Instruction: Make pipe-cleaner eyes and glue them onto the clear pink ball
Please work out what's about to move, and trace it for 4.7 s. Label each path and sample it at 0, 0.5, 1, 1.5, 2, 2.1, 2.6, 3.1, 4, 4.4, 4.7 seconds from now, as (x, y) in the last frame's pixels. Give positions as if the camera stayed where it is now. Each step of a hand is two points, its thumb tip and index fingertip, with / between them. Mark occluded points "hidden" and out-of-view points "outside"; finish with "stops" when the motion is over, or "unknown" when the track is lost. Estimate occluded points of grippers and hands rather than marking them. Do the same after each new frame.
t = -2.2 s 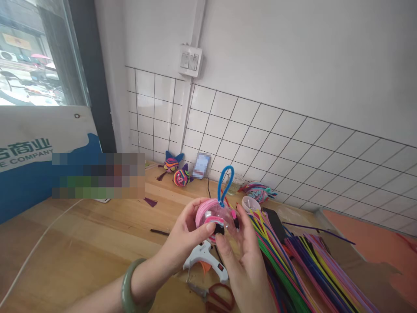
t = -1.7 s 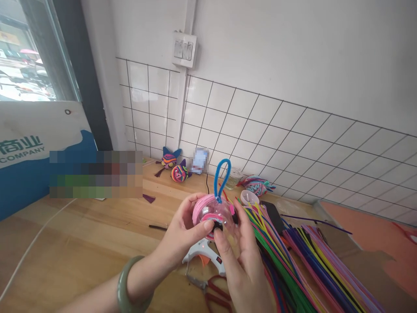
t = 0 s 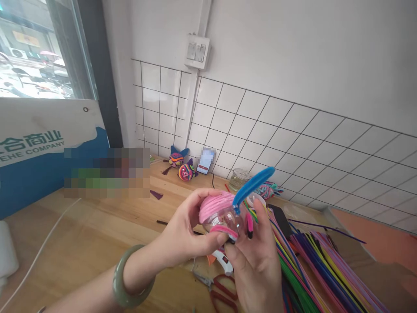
clear pink ball with blue loop: (222, 218) (215, 211) (215, 209) (213, 208) (217, 212) (217, 212) (217, 213) (221, 216) (225, 219) stops
left hand: (227, 238)/(223, 198) (225, 219)/(217, 196) (221, 212)/(215, 195) (220, 211)/(213, 195) (226, 216)/(216, 198) (226, 217)/(216, 198) (227, 217)/(217, 198) (229, 221)/(223, 200) (241, 249)/(227, 200) stops
right hand: (231, 238)/(256, 201) (228, 222)/(238, 196) (226, 218)/(234, 197) (224, 216)/(229, 199) (228, 217)/(234, 202) (228, 218)/(234, 201) (229, 218)/(235, 202) (236, 221)/(242, 202) (242, 226)/(246, 205) (241, 224)/(243, 201) (242, 225)/(242, 201)

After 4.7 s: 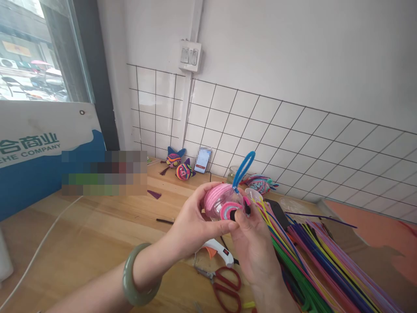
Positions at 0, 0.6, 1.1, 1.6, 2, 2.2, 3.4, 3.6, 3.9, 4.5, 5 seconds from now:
clear pink ball with blue loop: (225, 204) (225, 203) (228, 203) (250, 193) (248, 194) (247, 195) (251, 193) (253, 192) (252, 193) stops
left hand: (239, 225)/(226, 187) (239, 226)/(228, 187) (237, 230)/(227, 183) (212, 198)/(205, 199) (214, 193)/(205, 205) (209, 187)/(202, 204) (215, 194)/(211, 197) (216, 193)/(212, 197) (218, 195)/(214, 200) (218, 199)/(214, 196) (220, 198)/(215, 197)
right hand: (239, 206)/(238, 188) (240, 207)/(237, 188) (238, 207)/(242, 189) (247, 198)/(268, 184) (246, 199)/(268, 183) (246, 199)/(268, 184) (253, 198)/(271, 183) (260, 197)/(272, 183) (260, 196)/(266, 184) (262, 195)/(256, 189) (261, 195)/(256, 190)

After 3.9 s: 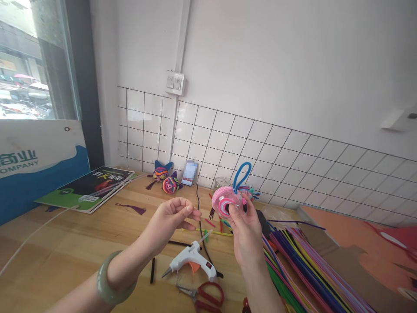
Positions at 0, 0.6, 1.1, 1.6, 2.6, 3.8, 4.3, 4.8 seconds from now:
clear pink ball with blue loop: (228, 202) (226, 204) (225, 203) (224, 203) (224, 203) (216, 206) (209, 211) (204, 214)
left hand: (195, 206)/(192, 211) (195, 210)/(193, 207) (196, 208)/(193, 208) (197, 209)/(193, 208) (194, 207)/(191, 207) (181, 205)/(177, 204) (199, 209)/(196, 193) (201, 211)/(205, 200)
right hand: (233, 204)/(241, 193) (234, 203)/(232, 198) (234, 203)/(231, 199) (237, 202)/(233, 201) (236, 202)/(233, 202) (228, 204)/(221, 203) (218, 208)/(215, 200) (208, 215)/(218, 198)

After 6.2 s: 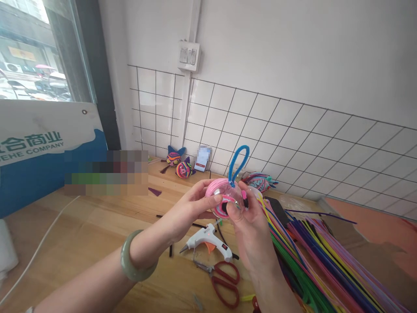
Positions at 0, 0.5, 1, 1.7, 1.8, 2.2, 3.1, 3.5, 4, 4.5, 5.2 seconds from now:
left hand: (221, 195)/(226, 184) (221, 196)/(225, 184) (220, 194)/(224, 182) (224, 198)/(229, 182) (226, 202)/(230, 182) stops

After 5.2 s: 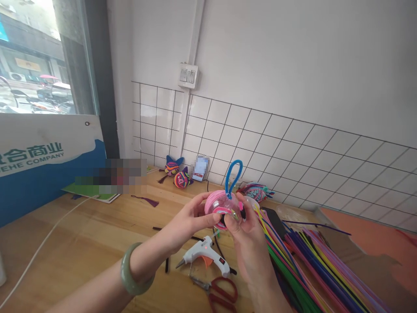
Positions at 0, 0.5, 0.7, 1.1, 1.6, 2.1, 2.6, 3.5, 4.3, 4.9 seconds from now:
left hand: (223, 215)/(225, 196) (224, 216)/(225, 195) (223, 215)/(225, 194) (223, 215)/(225, 196) (224, 214)/(226, 196) (219, 208)/(227, 195) (227, 223)/(227, 195) (225, 222)/(225, 196) (225, 222)/(226, 195) (222, 217)/(225, 196)

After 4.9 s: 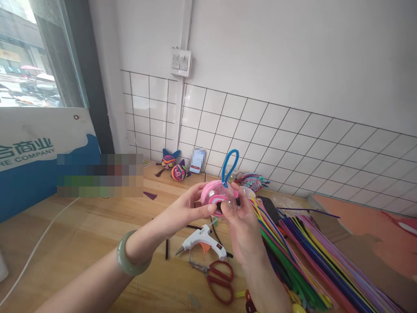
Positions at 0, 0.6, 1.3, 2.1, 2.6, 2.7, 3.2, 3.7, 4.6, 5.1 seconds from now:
clear pink ball with blue loop: (218, 198) (218, 199) (221, 199) (217, 200) (216, 201) (216, 201) (216, 201) (211, 207) (206, 213) (206, 213)
left hand: (216, 206)/(220, 186) (216, 206)/(219, 186) (209, 194)/(219, 184) (210, 196)/(218, 185) (213, 201)/(217, 190) (212, 201)/(216, 189) (208, 201)/(205, 176) (214, 204)/(215, 185) (216, 208)/(216, 207) (214, 204)/(218, 205)
right hand: (224, 199)/(232, 184) (223, 201)/(233, 184) (226, 199)/(234, 183) (219, 205)/(233, 182) (216, 208)/(231, 182) (216, 209)/(232, 181) (215, 208)/(231, 181) (215, 208)/(220, 185) (220, 209)/(214, 188) (210, 213)/(217, 186)

